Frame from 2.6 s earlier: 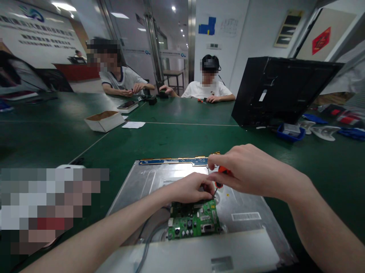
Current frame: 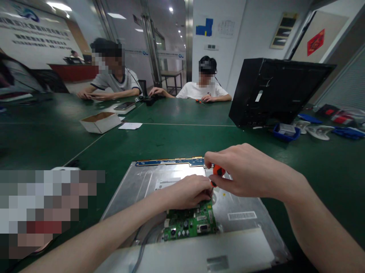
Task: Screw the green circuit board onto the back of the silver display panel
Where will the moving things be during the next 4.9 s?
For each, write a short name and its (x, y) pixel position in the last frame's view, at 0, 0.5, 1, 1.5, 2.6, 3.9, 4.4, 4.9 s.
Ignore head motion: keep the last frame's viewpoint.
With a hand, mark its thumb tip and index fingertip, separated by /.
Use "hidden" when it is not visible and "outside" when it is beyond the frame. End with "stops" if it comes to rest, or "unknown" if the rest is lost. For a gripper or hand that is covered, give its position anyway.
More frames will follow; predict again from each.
orange and black screwdriver: (217, 174) (217, 176) (217, 175) (217, 174) (227, 167) (232, 168) (242, 183) (230, 204)
left hand: (205, 199)/(210, 199) (206, 198)/(210, 199) (206, 197)/(210, 199) (206, 198)/(210, 199) (181, 179)/(178, 179) (213, 231)/(219, 234) (215, 228)/(217, 233) (215, 232)/(218, 234)
right hand: (216, 175)/(215, 173) (216, 178)/(210, 175) (216, 178)/(211, 173) (212, 177)/(211, 171) (224, 164)/(224, 159) (229, 166)/(226, 157) (239, 187)/(227, 174) (237, 203)/(230, 203)

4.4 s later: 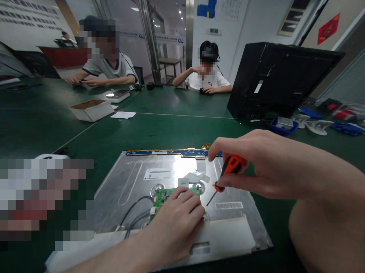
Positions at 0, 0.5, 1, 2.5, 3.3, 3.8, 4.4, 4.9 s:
orange and black screwdriver: (225, 176) (212, 196) (211, 202) (206, 212) (207, 210) (206, 207) (208, 202) (209, 204)
left hand: (199, 218)/(201, 222) (199, 222)/(203, 224) (200, 219)/(207, 219) (194, 227)/(208, 214) (194, 223)/(208, 209) (194, 227)/(207, 212) (198, 221)/(208, 215) (199, 224)/(209, 215)
right hand: (221, 179)/(210, 166) (220, 195)/(212, 196) (219, 203)/(209, 204) (223, 219)/(200, 218) (219, 208)/(198, 209) (217, 207)/(200, 209) (213, 206)/(199, 202) (214, 205)/(202, 206)

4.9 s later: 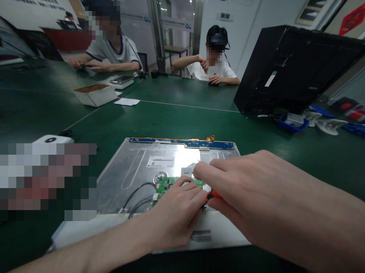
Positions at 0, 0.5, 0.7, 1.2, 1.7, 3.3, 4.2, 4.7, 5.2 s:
right hand: (217, 197)/(204, 198) (216, 199)/(202, 197) (218, 202)/(199, 198) (218, 203)/(197, 200) (220, 207)/(199, 200) (218, 197)/(204, 193) (220, 201)/(210, 197) (219, 196)/(208, 192) (217, 197)/(207, 195)

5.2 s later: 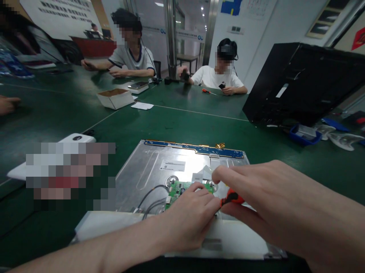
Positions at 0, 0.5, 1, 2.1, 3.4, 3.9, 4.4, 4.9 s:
orange and black screwdriver: (230, 199) (230, 202) (227, 201) (227, 205) (224, 206) (224, 205) (228, 200) (226, 199)
right hand: (234, 203)/(226, 200) (241, 208)/(222, 202) (230, 204)/(220, 201) (238, 208)/(224, 209) (236, 209)/(217, 208) (232, 209)/(214, 202) (230, 203)/(217, 198) (231, 201)/(216, 197)

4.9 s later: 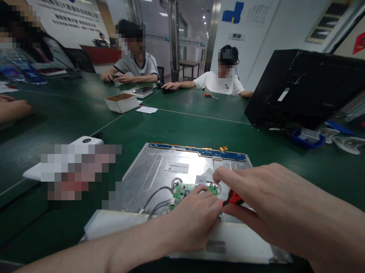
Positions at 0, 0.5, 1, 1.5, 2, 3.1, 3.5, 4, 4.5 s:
orange and black screwdriver: (231, 199) (231, 200) (230, 205) (230, 200) (234, 197) (230, 209) (239, 200) (241, 204) (240, 197)
left hand: (217, 223)/(227, 213) (217, 223)/(226, 214) (219, 223)/(230, 211) (217, 223)/(226, 215) (216, 220)/(226, 215) (215, 220)/(224, 216) (212, 221)/(220, 220) (211, 222)/(220, 219) (213, 221)/(217, 222)
right hand: (236, 201)/(221, 197) (236, 202)/(222, 200) (240, 205)/(223, 207) (235, 206)/(221, 201) (236, 197)/(228, 194) (237, 215)/(227, 210) (231, 204)/(230, 195) (233, 206)/(235, 191) (238, 199)/(241, 182)

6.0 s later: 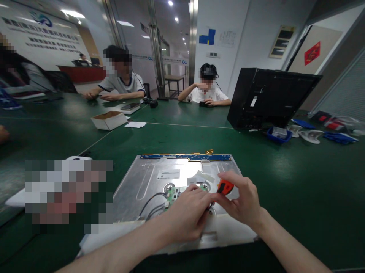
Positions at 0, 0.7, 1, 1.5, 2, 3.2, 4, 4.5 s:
orange and black screwdriver: (223, 190) (221, 188) (217, 185) (219, 185) (224, 188) (215, 187) (215, 186) (218, 188)
right hand: (216, 194)/(218, 178) (213, 193)/(216, 175) (217, 192)/(213, 172) (214, 187)/(215, 172) (216, 191)/(225, 174) (221, 192)/(213, 174) (220, 193)/(216, 173) (216, 192)/(214, 177)

